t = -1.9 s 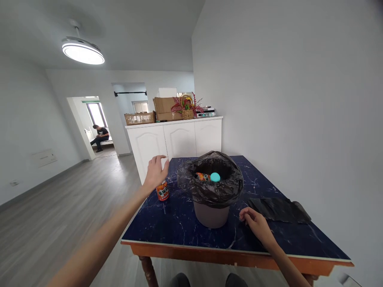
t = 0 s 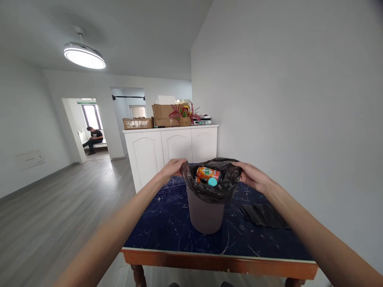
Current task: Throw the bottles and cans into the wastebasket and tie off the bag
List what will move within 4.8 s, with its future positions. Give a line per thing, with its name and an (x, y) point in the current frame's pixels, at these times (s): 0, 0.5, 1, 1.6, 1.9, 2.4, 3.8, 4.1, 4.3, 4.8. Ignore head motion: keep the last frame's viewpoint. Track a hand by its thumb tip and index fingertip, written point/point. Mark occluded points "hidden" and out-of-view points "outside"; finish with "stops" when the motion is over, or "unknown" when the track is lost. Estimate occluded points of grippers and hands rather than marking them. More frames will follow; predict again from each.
filled black trash bag: (210, 183) (211, 170) (211, 166) (208, 168) (208, 167) (209, 166) (207, 164) (207, 162) (206, 155) (188, 134)
left hand: (190, 161)/(189, 168) (185, 153)/(185, 154) (188, 153)/(185, 153) (196, 152)/(194, 153) (198, 151)/(194, 152) unknown

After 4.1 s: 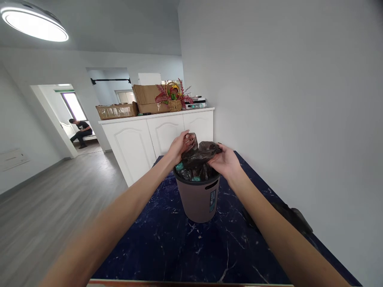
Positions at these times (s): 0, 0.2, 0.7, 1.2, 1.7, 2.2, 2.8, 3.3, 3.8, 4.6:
filled black trash bag: (198, 160) (196, 152) (154, 127) (74, 260) (100, 277) outside (151, 286) (160, 281) (141, 286) outside
right hand: (214, 145)/(217, 143) (214, 134)/(216, 130) (205, 80)/(203, 71) (158, 154)/(174, 165) (189, 206)/(187, 201) (176, 216)/(179, 230) (160, 256)/(160, 255) (164, 259)/(162, 255) (162, 236)/(162, 230) (131, 259)/(141, 223)

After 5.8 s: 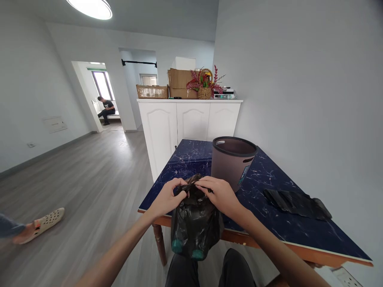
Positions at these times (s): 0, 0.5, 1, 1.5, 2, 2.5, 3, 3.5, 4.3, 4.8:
left hand: (186, 191)/(189, 194) (199, 173)/(202, 174) (192, 174)/(191, 183) (186, 177)/(184, 183) (188, 177)/(182, 175) (183, 176)/(182, 173) (201, 179)/(195, 181) (197, 170)/(193, 174) (197, 189)/(199, 186) (191, 178)/(193, 181)
right hand: (199, 186)/(192, 187) (205, 188)/(191, 183) (211, 194)/(200, 188) (214, 199)/(210, 191) (212, 200)/(208, 196) (203, 198)/(205, 192) (203, 197)/(206, 202) (206, 199)/(209, 210) (208, 201)/(212, 211) (209, 204)/(212, 216)

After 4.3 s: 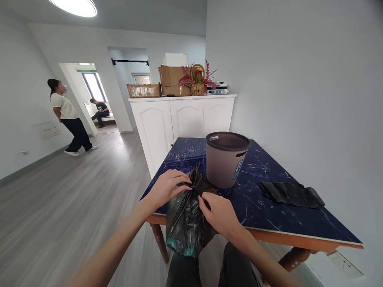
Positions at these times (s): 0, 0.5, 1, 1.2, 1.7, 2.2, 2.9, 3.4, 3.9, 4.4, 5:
filled black trash bag: (188, 215) (191, 215) (193, 214) (193, 214) (190, 218) (297, 215) (267, 159) stops
empty black trash bag: (291, 194) (291, 194) (291, 194) (291, 194) (291, 194) (291, 194) (291, 194) (291, 194) (283, 191) (238, 217) (226, 242)
left hand: (190, 187)/(192, 184) (183, 177)/(185, 179) (180, 179)/(181, 182) (180, 179)/(182, 182) (178, 190)/(181, 177) (178, 181)/(180, 183) (184, 181)/(184, 187) (185, 180)/(184, 186) (184, 181)/(182, 187) (196, 194)/(199, 196) (203, 235)/(201, 243)
right hand: (201, 198)/(206, 208) (202, 201)/(206, 213) (212, 212)/(218, 224) (213, 211)/(218, 217) (197, 199)/(199, 204) (312, 190)/(321, 191) (274, 151)/(274, 152) (277, 167)/(281, 164) (267, 193)/(267, 189) (260, 201)/(248, 199) (255, 218)/(246, 206)

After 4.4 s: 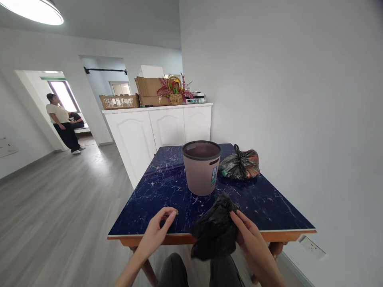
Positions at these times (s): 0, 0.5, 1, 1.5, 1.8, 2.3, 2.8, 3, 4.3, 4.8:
empty black trash bag: (215, 230) (200, 262) (186, 251) (189, 261) (179, 256) (195, 273) (197, 267) (197, 271) (191, 252) (188, 175)
left hand: (173, 212)/(178, 213) (172, 262)/(174, 269) (179, 265)/(179, 266) (161, 255)/(161, 255) (145, 252)/(147, 253) outside/(184, 264) (177, 276)/(162, 241) (177, 274)/(172, 251) (157, 224)/(156, 232) (44, 218)/(61, 232)
right hand: (231, 212)/(223, 209) (224, 232)/(220, 218) (200, 257)/(196, 265) (211, 250)/(213, 274) (214, 250)/(215, 275) (219, 253)/(220, 276) unknown

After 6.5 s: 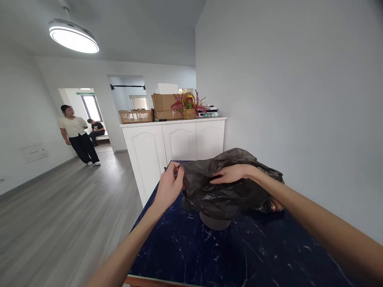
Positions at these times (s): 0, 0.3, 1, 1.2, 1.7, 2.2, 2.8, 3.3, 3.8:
empty black trash bag: (221, 187) (220, 192) (217, 181) (216, 179) (220, 184) (218, 195) (239, 213) (308, 213) (308, 219)
mauve plastic wastebasket: (215, 221) (215, 221) (215, 221) (215, 221) (215, 221) (215, 221) (239, 229) (295, 231) (303, 233)
left hand: (186, 166)/(184, 173) (189, 166)/(187, 172) (191, 178)/(189, 176) (191, 176)/(191, 176) (205, 203)/(202, 205) (193, 220)/(191, 205) (175, 227)/(175, 231) stops
right hand: (211, 180)/(210, 181) (210, 188)/(210, 186) (232, 165)/(227, 166) (237, 177)/(235, 169) (244, 201)/(241, 188) (254, 207)/(259, 209) (246, 222)/(263, 224) (311, 222)/(303, 206) (310, 238)/(335, 217)

